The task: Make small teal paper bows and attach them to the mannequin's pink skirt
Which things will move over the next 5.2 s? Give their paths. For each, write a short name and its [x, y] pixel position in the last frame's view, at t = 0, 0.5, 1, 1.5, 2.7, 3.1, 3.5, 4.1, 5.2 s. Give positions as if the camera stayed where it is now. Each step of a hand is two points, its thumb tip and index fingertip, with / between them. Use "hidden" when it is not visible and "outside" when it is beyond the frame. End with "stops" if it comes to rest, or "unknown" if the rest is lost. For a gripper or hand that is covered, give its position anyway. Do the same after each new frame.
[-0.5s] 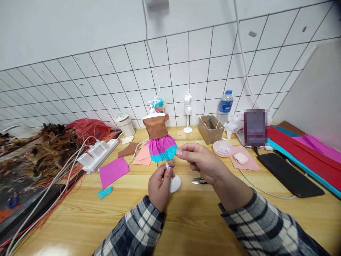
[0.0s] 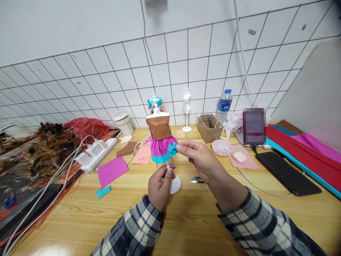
mini mannequin with brown top and pink skirt: [163, 144] [159, 142] [159, 142] [161, 142] [161, 142] [173, 142] [179, 137] [181, 136] [182, 135]
black-handled thread snips: [198, 180] [198, 180] [198, 180] [198, 180] [198, 180] [198, 180] [203, 177] [200, 192] [189, 182]
teal paper strip: hidden hidden hidden hidden [206, 165] [206, 165] [206, 165] [192, 180] [182, 176]
left hand: [171, 169]/[175, 169] [169, 167]/[172, 167] [169, 167]/[173, 167] [170, 168]/[174, 168] [171, 166]/[174, 163] [180, 155]/[183, 156] [185, 152]/[186, 154] [185, 153]/[183, 150] [185, 176]/[183, 173]
right hand: [177, 145]/[177, 147] [174, 149]/[177, 150] [173, 148]/[176, 150] [174, 147]/[180, 145] [179, 158]/[186, 149] [211, 174]/[207, 169] [205, 183]/[202, 179] [199, 194]/[197, 193] [188, 174]/[189, 176]

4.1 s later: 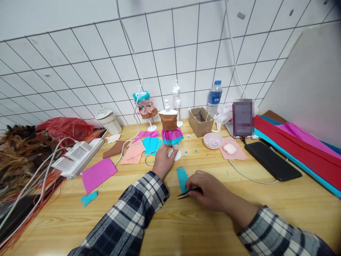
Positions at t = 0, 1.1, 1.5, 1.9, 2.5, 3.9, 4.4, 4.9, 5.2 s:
black-handled thread snips: [190, 193] [175, 186] [180, 182] [177, 175] [174, 177] [176, 179] stops
teal paper strip: [183, 178] [171, 176] [169, 179] [164, 173] [166, 177] [168, 184] stops
left hand: [176, 150]/[174, 147] [176, 175]/[175, 171] [177, 177]/[176, 180] [169, 169]/[172, 173] [171, 171]/[173, 176] [175, 176]/[176, 176] stops
right hand: [191, 191]/[189, 190] [179, 172]/[180, 173] [180, 172]/[183, 172] [185, 171]/[184, 182] [181, 176]/[182, 186] stops

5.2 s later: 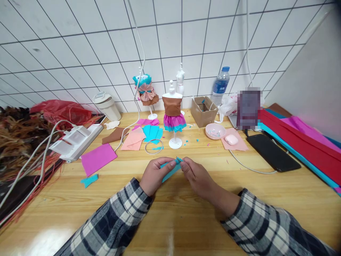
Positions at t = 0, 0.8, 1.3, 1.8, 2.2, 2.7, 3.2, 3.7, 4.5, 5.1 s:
black-handled thread snips: [181, 161] [190, 159] [198, 152] [188, 163] [190, 160] [182, 177] stops
teal paper strip: [172, 169] [174, 170] [178, 159] [175, 175] stops
coil of thin wire: [154, 146] [154, 146] [154, 146] [154, 146] [154, 146] [142, 136] [134, 134] [131, 147] [137, 153] [133, 156]
small teal paper scrap: hidden hidden hidden hidden hidden hidden [124, 134] [120, 131] [135, 157] hidden
left hand: [177, 163]/[178, 163] [181, 169]/[176, 164] [171, 157]/[168, 157] [172, 168]/[173, 168] [149, 138]/[152, 135] [138, 132]/[139, 130] [128, 132]/[127, 130] [117, 134]/[120, 134] [138, 156]/[139, 149] [140, 139]/[139, 137]
right hand: [181, 163]/[184, 172] [181, 165]/[185, 166] [188, 158]/[190, 157] [188, 165]/[188, 164] [187, 162]/[186, 161] [181, 180]/[177, 175] stops

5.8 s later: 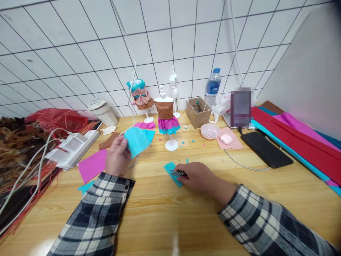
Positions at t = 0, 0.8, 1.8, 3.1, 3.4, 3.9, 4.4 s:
black-handled thread snips: [180, 174] [188, 158] [180, 173] [185, 160] [187, 159] [187, 158] [188, 153]
teal paper strip: [173, 173] [179, 161] hidden hidden hidden hidden hidden
large teal paper piece: [139, 141] [162, 174] [169, 183] [167, 170] [168, 170] [167, 166] [166, 156]
left hand: [127, 139]/[128, 138] [159, 169]/[155, 165] [169, 171]/[166, 168] [165, 161]/[164, 153] [165, 161]/[164, 153] [161, 156]/[159, 149] [174, 167]/[178, 164]
right hand: [180, 178]/[177, 174] [185, 162]/[185, 161] [179, 178]/[175, 160] [181, 163]/[179, 161] [180, 163]/[182, 162] [180, 161]/[182, 161] [183, 155]/[185, 156]

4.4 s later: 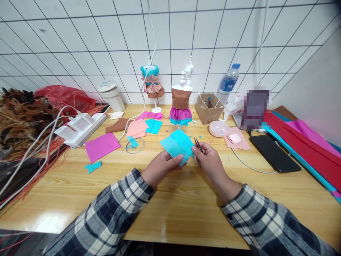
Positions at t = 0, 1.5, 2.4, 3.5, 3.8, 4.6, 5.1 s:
black-handled thread snips: [198, 146] [185, 158] stops
left hand: [184, 157]/[186, 155] [185, 159]/[179, 156] [186, 161]/[181, 156] [184, 160]/[182, 150] stops
right hand: [192, 147]/[193, 148] [185, 154]/[186, 166] [185, 154]/[187, 166] [185, 155]/[187, 168] stops

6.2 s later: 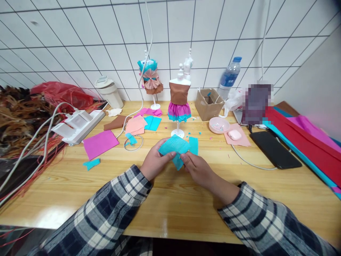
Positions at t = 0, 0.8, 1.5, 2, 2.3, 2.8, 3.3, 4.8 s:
large teal paper piece: [175, 148] [176, 152] [176, 154] [177, 154] [177, 154] [178, 154] [179, 154] [181, 157]

